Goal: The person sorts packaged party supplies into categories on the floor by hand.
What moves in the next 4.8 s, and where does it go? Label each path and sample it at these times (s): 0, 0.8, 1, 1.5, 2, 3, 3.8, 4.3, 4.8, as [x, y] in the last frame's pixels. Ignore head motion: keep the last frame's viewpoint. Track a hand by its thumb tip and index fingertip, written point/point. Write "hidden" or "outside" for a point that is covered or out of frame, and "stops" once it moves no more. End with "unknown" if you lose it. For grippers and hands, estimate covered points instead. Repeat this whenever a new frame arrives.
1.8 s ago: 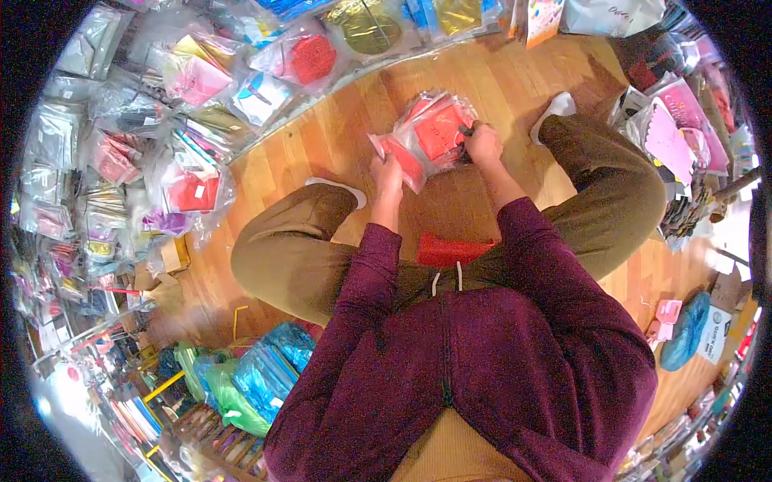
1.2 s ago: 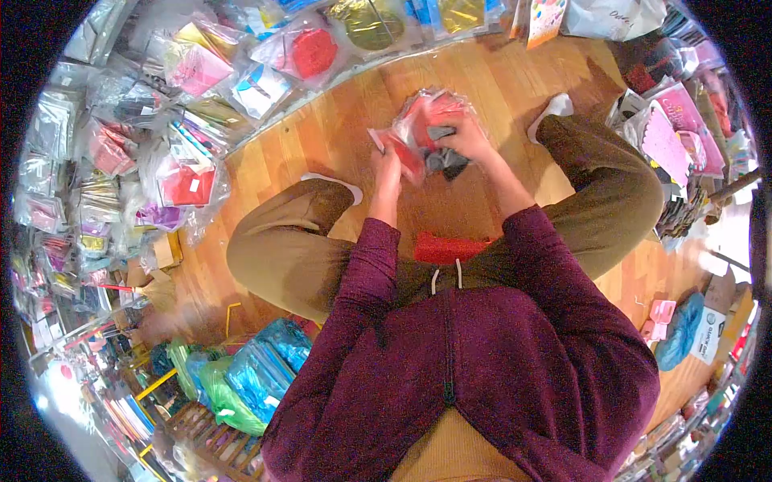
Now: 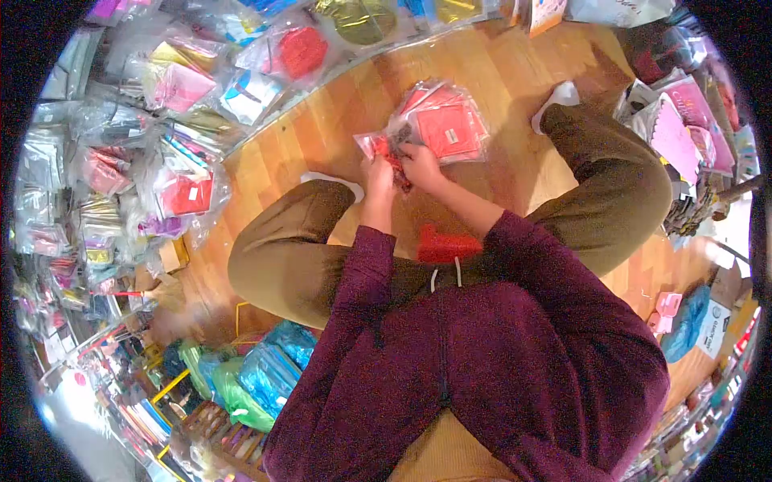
dark grey cloth: [405, 140] [400, 123] [408, 125] [467, 92] [471, 130] [460, 110] [471, 148] [468, 112] [459, 150]
left hand: [383, 148]/[386, 142] [377, 157]/[378, 149] [380, 156]/[382, 149] [373, 157]/[373, 147] [372, 152]/[370, 143] [373, 156]/[374, 150] [373, 155]/[376, 148] stops
right hand: [403, 157]/[399, 150] [409, 135]/[402, 121] [420, 150]/[411, 139] [461, 104]/[464, 97] [474, 146]/[470, 139] [461, 123]/[459, 117] [475, 134]/[469, 138] [482, 105]/[478, 98] [460, 142]/[459, 131]

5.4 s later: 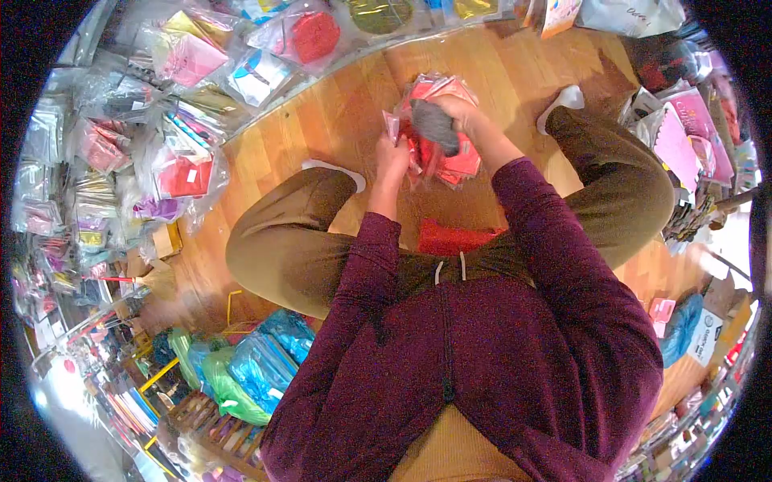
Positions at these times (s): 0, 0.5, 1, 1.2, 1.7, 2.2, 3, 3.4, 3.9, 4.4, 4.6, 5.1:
clear plastic bag of red foil packets: [432, 133] [436, 126] [435, 125] [431, 127] [431, 126] [423, 131] [421, 129] [421, 133] [421, 132] [422, 129] [419, 125] [414, 124]
dark grey cloth: [434, 125] [407, 121] [408, 131] [406, 138] [395, 134] [428, 148] [451, 192] [435, 216] [434, 215] [449, 194] [456, 184] [476, 156]
left hand: [401, 136]/[401, 137] [394, 128]/[397, 122] [378, 132]/[393, 130] [377, 135]/[393, 134] [373, 133]/[385, 133] [365, 142]/[375, 137] stops
right hand: [422, 104]/[417, 112] [414, 109]/[401, 105] [409, 141]/[405, 135] [407, 150]/[403, 144] [391, 148]/[386, 137] [429, 142]/[425, 137] [440, 177]/[439, 178] [413, 202]/[407, 199] [423, 202]/[427, 202] [432, 183]/[434, 178] [441, 156]/[448, 146] [469, 129]/[473, 135]

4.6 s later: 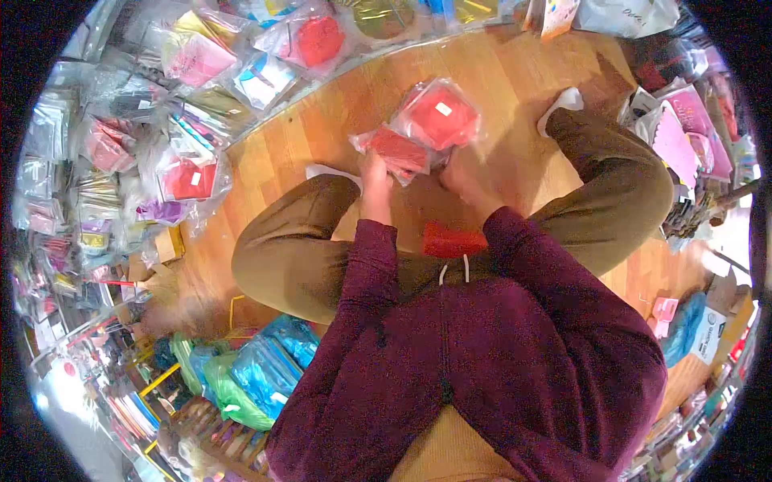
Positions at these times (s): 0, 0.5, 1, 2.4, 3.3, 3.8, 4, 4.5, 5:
dark grey cloth: [459, 187] [478, 159] [412, 108] [457, 122] [427, 121] [440, 108] [442, 103] [412, 82] [409, 105]
left hand: [370, 142]/[383, 138] [369, 145]/[378, 140] [382, 152]/[381, 147] stops
right hand: [444, 159]/[451, 150] [471, 133]/[475, 139] [409, 97]/[410, 88] [457, 109]/[452, 103] [429, 140]/[415, 125] [442, 121]/[432, 103] [451, 112]/[442, 93] [423, 97]/[422, 87] [421, 112]/[413, 109]

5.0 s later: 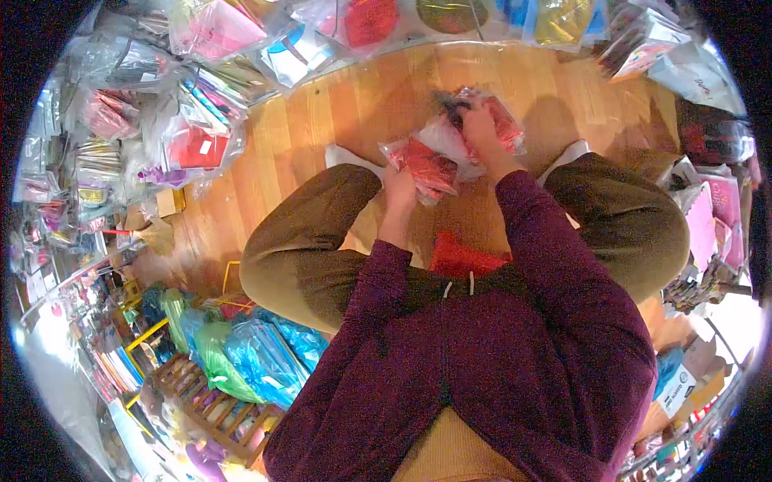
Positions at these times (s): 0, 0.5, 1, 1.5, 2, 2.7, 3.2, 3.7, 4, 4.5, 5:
dark grey cloth: [452, 108] [532, 93] [488, 104] [514, 111] [453, 143] [527, 152] [514, 161] [515, 158] [520, 169] [437, 209] [465, 142]
left hand: [412, 163]/[414, 154] [410, 165]/[412, 156] [408, 165]/[409, 158] [408, 166]/[412, 159] [409, 162]/[411, 154] [409, 165]/[412, 155] [411, 164]/[413, 156] [412, 166]/[414, 159] [415, 164]/[416, 155] [391, 149]/[409, 144] [410, 160]/[412, 154]
right hand: [464, 119]/[457, 113] [531, 100]/[533, 100] [485, 125]/[495, 114] [511, 105]/[517, 111] [460, 162]/[462, 154] [530, 128]/[535, 130] [509, 142]/[517, 137] [508, 139]/[514, 136] [506, 149]/[509, 142] [422, 194]/[421, 179] [466, 130]/[460, 122]

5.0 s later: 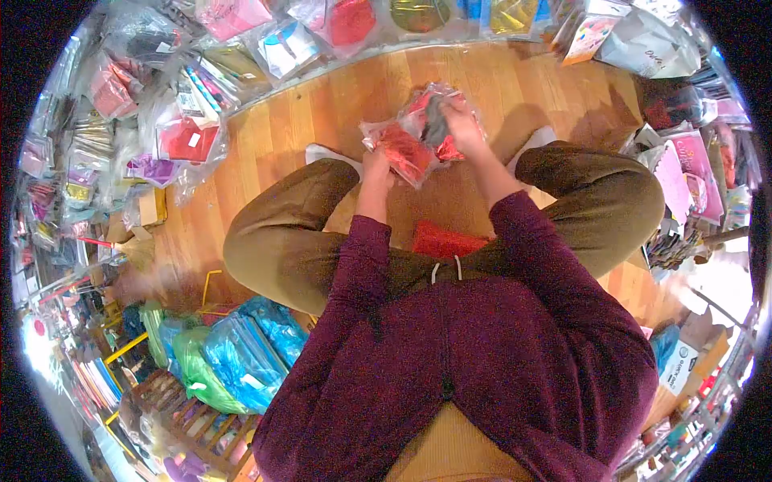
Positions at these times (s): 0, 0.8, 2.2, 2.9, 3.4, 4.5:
dark grey cloth: [435, 123] [403, 166] [429, 178] [420, 99] [442, 123] [474, 108]
left hand: [386, 140]/[388, 136] [371, 142]/[383, 140] [379, 152]/[372, 144] [385, 158]/[378, 146] [387, 159]/[384, 145] [386, 158]/[383, 152]
right hand: [436, 111]/[430, 106] [412, 159]/[404, 149] [438, 185]/[433, 179] [429, 113]/[425, 96] [442, 139]/[436, 128] [475, 114]/[480, 112]

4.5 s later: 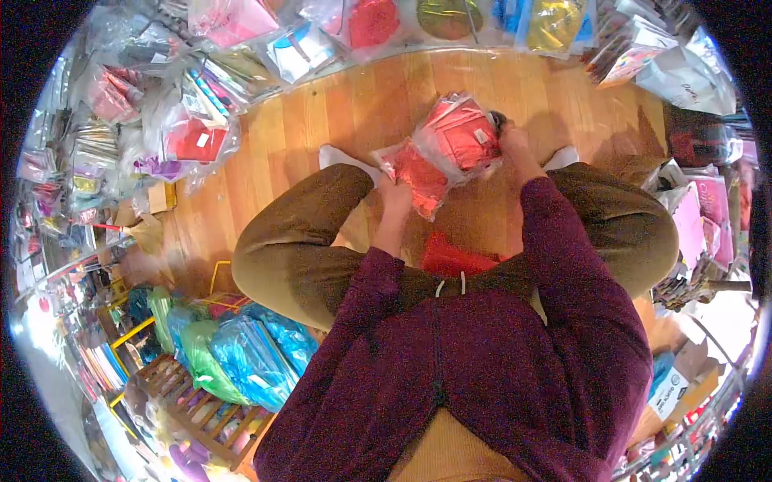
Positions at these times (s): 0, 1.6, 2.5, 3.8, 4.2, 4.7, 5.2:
dark grey cloth: [498, 122] [450, 142] [526, 160] [431, 207] [410, 178] [421, 157] [449, 197]
left hand: [402, 175]/[400, 167] [404, 176]/[403, 161] [408, 173]/[409, 158] [402, 162]/[403, 162] [398, 163]/[404, 158] [398, 168]/[400, 168] [386, 166]/[389, 159]
right hand: [499, 129]/[504, 127] [448, 158]/[442, 143] [533, 135]/[536, 135] [431, 200]/[425, 194] [417, 168]/[411, 154] [419, 150]/[416, 147] [445, 179]/[445, 177]

